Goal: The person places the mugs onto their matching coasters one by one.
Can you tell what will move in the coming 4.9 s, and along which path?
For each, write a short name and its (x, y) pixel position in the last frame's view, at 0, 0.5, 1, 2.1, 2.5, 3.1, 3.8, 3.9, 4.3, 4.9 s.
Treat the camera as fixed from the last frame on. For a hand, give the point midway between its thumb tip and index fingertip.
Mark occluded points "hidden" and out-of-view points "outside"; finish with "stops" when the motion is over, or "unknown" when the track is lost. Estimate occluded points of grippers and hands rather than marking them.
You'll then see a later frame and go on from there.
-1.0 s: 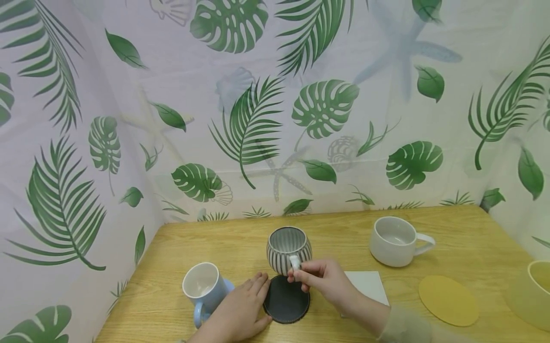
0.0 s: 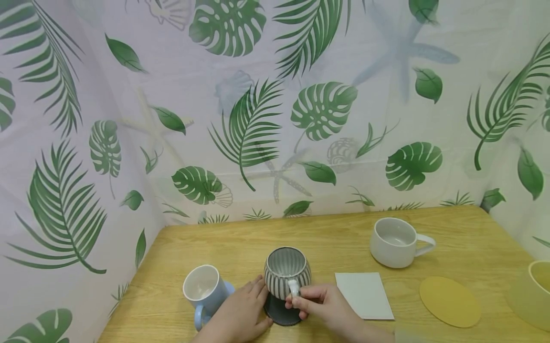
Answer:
grey striped mug: (287, 272) (289, 276) (286, 282) (285, 293) (285, 293) (288, 290) (277, 286) stops
left hand: (282, 291) (281, 291) (281, 291) (281, 289) (281, 289) (280, 289) (279, 289) (278, 288) (275, 281) (273, 264)
right hand: (296, 289) (295, 294) (291, 301) (284, 317) (284, 316) (289, 314) (302, 307) (305, 304) (314, 292) (337, 271)

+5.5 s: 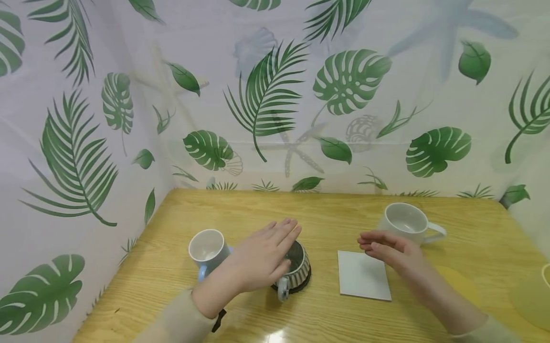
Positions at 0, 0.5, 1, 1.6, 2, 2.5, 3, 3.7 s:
left hand: (302, 237) (318, 251) (329, 256) (338, 256) unknown
right hand: (365, 234) (382, 233) (399, 231) (422, 229) (434, 226) (445, 226) (452, 226) (459, 226)

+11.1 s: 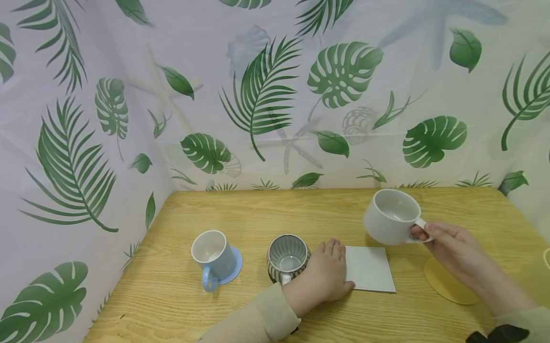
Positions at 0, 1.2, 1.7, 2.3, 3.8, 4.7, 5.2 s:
wide white mug: (393, 216) (391, 229) (386, 238) (385, 243) (375, 251) stops
right hand: (417, 226) (411, 243) (404, 251) (399, 255) (381, 264) (379, 268) (379, 268)

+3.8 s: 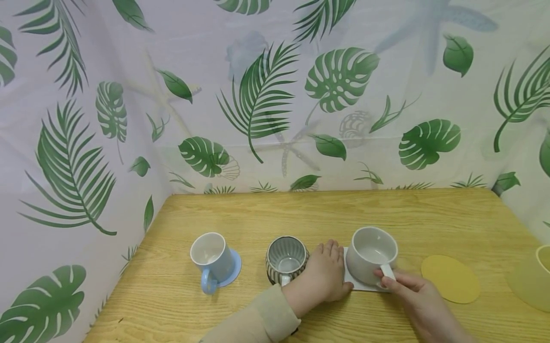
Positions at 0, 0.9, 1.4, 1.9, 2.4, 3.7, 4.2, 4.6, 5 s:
right hand: (378, 266) (376, 270) (376, 271) (381, 271) (387, 270) (408, 258) (420, 253) (431, 250) (444, 248)

